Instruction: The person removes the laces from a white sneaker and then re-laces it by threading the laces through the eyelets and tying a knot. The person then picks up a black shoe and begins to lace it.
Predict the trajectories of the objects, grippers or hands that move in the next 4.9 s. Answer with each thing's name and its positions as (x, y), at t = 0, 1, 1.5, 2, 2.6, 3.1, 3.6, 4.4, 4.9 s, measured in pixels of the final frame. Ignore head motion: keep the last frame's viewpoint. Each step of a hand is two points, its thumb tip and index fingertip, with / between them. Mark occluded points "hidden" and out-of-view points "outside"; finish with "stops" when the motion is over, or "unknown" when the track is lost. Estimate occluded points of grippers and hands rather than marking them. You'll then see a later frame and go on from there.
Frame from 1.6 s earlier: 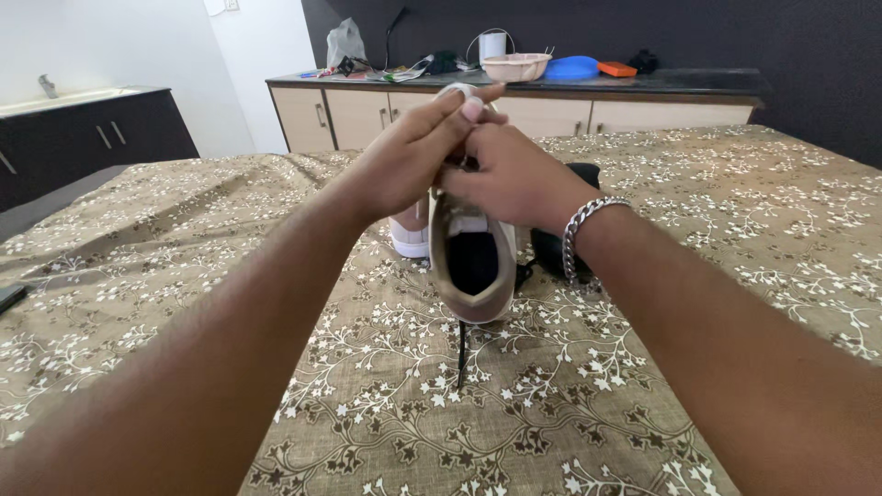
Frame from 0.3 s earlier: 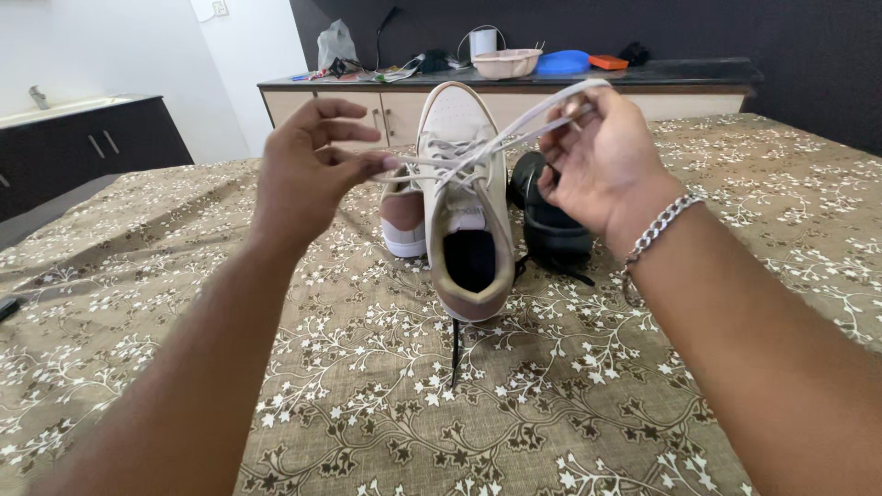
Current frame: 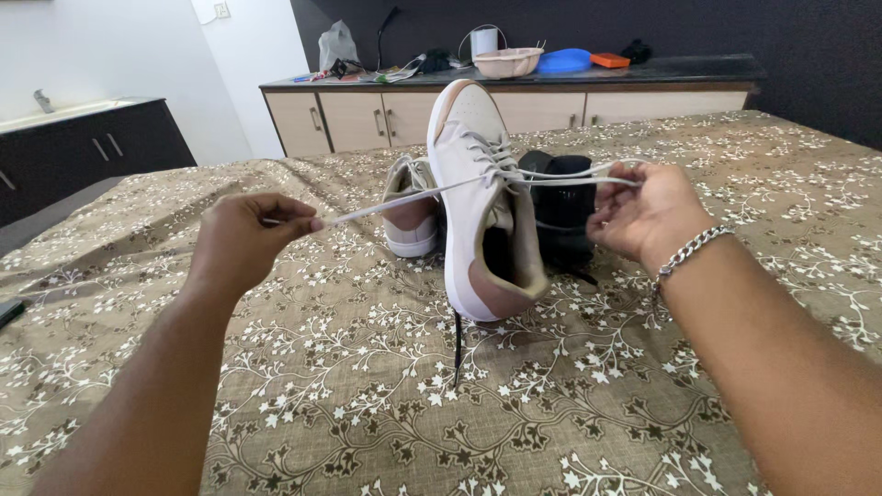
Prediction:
white sneaker with brown heel: (480, 204) (470, 210) (465, 211) (469, 211) (468, 210) (466, 211) (469, 208) (467, 209) (390, 174)
black shoe: (531, 186) (531, 186) (531, 186) (531, 186) (531, 186) (531, 186) (531, 186) (531, 186) (464, 199)
left hand: (316, 225)/(312, 221) (426, 180)/(442, 208) (428, 134)/(451, 143) (462, 152)/(469, 133) (464, 169)/(463, 160) (455, 155)/(442, 138) (418, 146)/(421, 150) (454, 207)/(425, 227) (349, 183)/(355, 217)
right hand: (637, 169)/(624, 168) (521, 172)/(513, 197) (483, 141)/(456, 131) (488, 145)/(483, 153) (491, 145)/(476, 153) (486, 165)/(484, 154) (488, 173)/(487, 164) (532, 199)/(498, 202) (472, 241)/(479, 187)

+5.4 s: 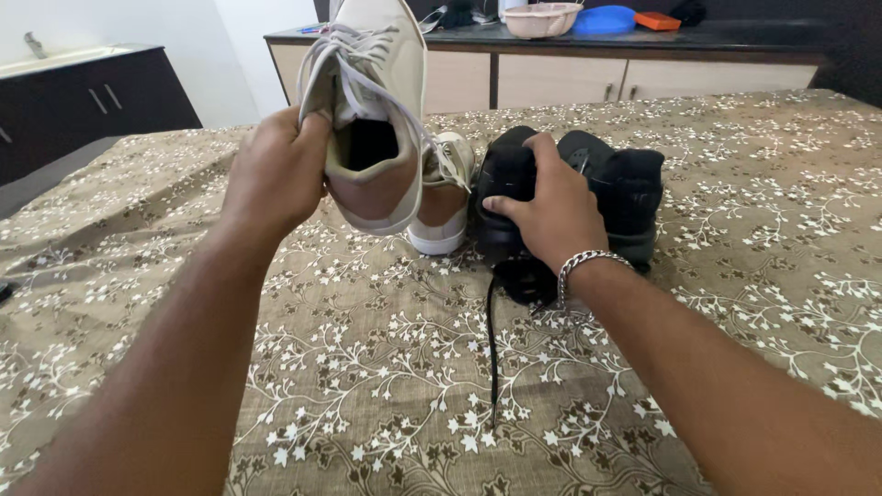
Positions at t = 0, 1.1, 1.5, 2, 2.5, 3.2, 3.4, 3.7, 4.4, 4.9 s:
white sneaker with brown heel: (369, 107) (427, 191) (442, 214) (460, 264) stops
black shoe: (507, 193) (544, 84) (536, 107) (482, 186) (429, 170) (478, 257) (474, 265) (468, 278) (515, 326) (515, 326)
black shoelace: (521, 282) (521, 282) (521, 282) (521, 282) (497, 316) (564, 344) (580, 340) (554, 362) (549, 415) (534, 417)
left hand: (320, 110)/(326, 146) (428, 242)/(410, 206) (447, 236)/(435, 213) (446, 214)/(430, 201) (343, 215)/(342, 174) (389, 230)/(414, 202) (387, 236)/(419, 205) (400, 235)/(435, 208) (473, 259)/(492, 268) (460, 291)/(466, 312)
right hand: (489, 204)/(532, 149) (547, 114)/(601, 46) (538, 151)/(597, 92) (488, 311)/(521, 257) (499, 343)/(504, 291) (583, 263)/(569, 257) (624, 230)/(597, 230) (590, 245)/(573, 233) (577, 254)/(567, 239) (573, 260)/(546, 254)

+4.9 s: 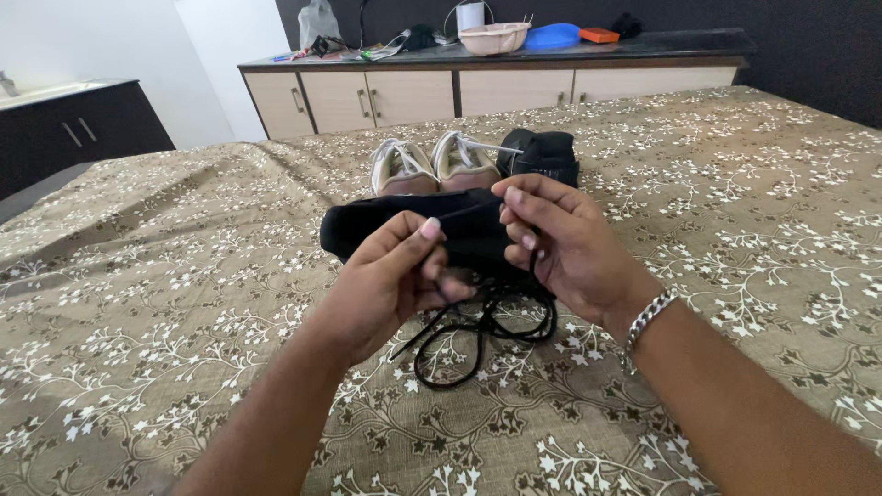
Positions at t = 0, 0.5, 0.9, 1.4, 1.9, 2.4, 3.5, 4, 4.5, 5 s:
black shoe: (455, 231) (455, 231) (455, 231) (455, 231) (471, 228) (443, 171) (438, 185) stops
black shoelace: (485, 317) (514, 307) (554, 307) (556, 316) (615, 287) (603, 289) (561, 295) (567, 126) (571, 287) (541, 282)
left hand: (428, 225)/(434, 245) (359, 236)/(365, 246) (365, 242)/(378, 233) (407, 240)/(401, 218) (435, 196)/(436, 191) (401, 175)/(388, 182) (513, 222)/(488, 108) (320, 81)/(311, 131) (426, 188)/(422, 184) (465, 196)/(471, 182)
right hand: (518, 198)/(497, 196) (708, 130)/(668, 135) (815, 155)/(786, 174) (630, 171)/(650, 172) (429, 375)/(418, 319) (519, 245)/(512, 259) (533, 208)/(520, 231) (714, 136)/(681, 156) (638, 147)/(639, 145) (510, 210)/(495, 202)

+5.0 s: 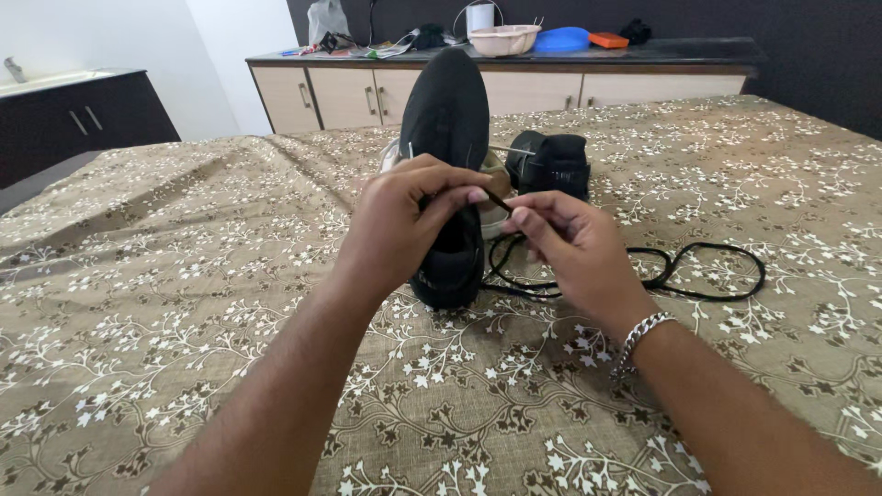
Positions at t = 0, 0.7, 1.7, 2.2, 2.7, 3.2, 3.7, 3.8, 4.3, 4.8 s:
black shoelace: (551, 282) (559, 292) (545, 288) (541, 285) (535, 282) (472, 153) (547, 257) (548, 258) (527, 291) (522, 290)
left hand: (478, 194)/(484, 180) (451, 182)/(460, 144) (463, 168)/(471, 156) (447, 159)/(445, 150) (419, 138)/(419, 136) (304, 100)/(308, 99) (433, 153)/(404, 140) (443, 170)/(398, 156) (410, 167)/(421, 172) (402, 169)/(416, 170)
right hand: (521, 210)/(505, 201) (520, 179)/(520, 168) (487, 153)/(507, 153) (455, 218)/(467, 143) (472, 203)/(487, 146) (442, 182)/(453, 94) (501, 93)/(484, 101) (493, 107)/(484, 103) (428, 158)/(426, 150) (420, 151)/(436, 137)

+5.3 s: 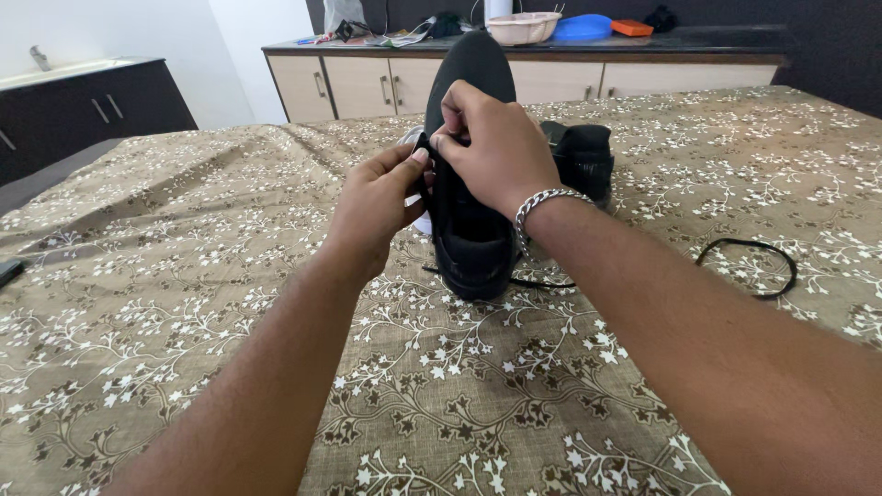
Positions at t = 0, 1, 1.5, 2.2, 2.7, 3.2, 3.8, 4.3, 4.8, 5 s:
black shoelace: (540, 282) (305, 177) (336, 203) (386, 244) (474, 140) (466, 137) (518, 193) (530, 143) (470, 140) (471, 140)
left hand: (418, 151)/(431, 149) (48, 217)/(81, 208) unknown
right hand: (437, 140)/(456, 127) (407, 192)/(436, 142) (409, 192)/(437, 141) (486, 150)/(506, 183) (537, 96)/(523, 140) outside (512, 166)/(523, 169) (585, 147)/(571, 160) (577, 152)/(572, 174) (587, 143)/(579, 164)

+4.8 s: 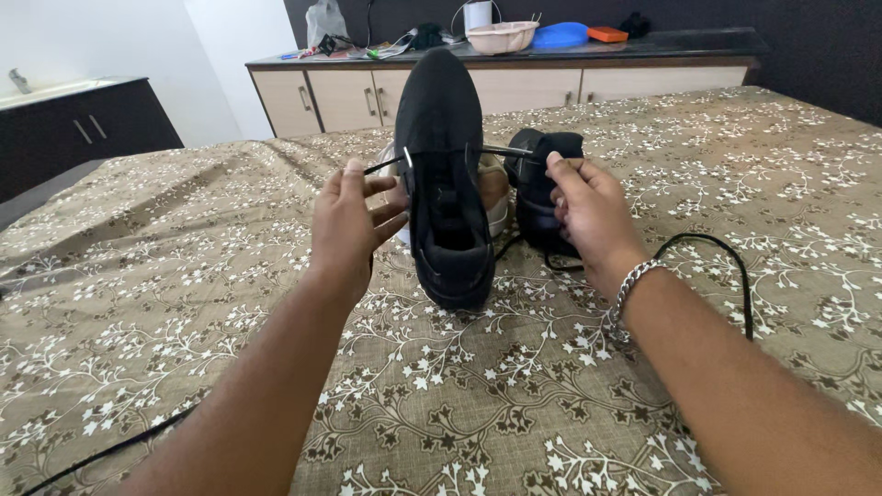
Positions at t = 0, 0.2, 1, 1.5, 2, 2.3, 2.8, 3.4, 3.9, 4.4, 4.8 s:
black shoelace: (448, 152) (448, 151) (484, 147) (392, 231) (467, 166) (458, 178) (551, 282) (377, 284) (377, 284) (381, 280) (379, 272)
left hand: (351, 163)/(373, 169) (338, 183)/(356, 184) (440, 182)/(473, 207) (362, 225)/(378, 252) (423, 187)/(428, 185) (411, 193)/(433, 183) (432, 193)/(384, 138) (391, 183)/(363, 165) (394, 183)/(370, 167) (401, 182)/(393, 168) (394, 174)/(399, 174)
right hand: (552, 159)/(548, 181) (561, 151)/(554, 171) (567, 31)/(557, 43) (578, 120)/(604, 116) (542, 142)/(534, 186) (537, 146)/(522, 157) (471, 168)/(457, 157) (418, 174)/(429, 167) (417, 172)/(426, 165) (409, 176)/(423, 163) (406, 179)/(404, 134)

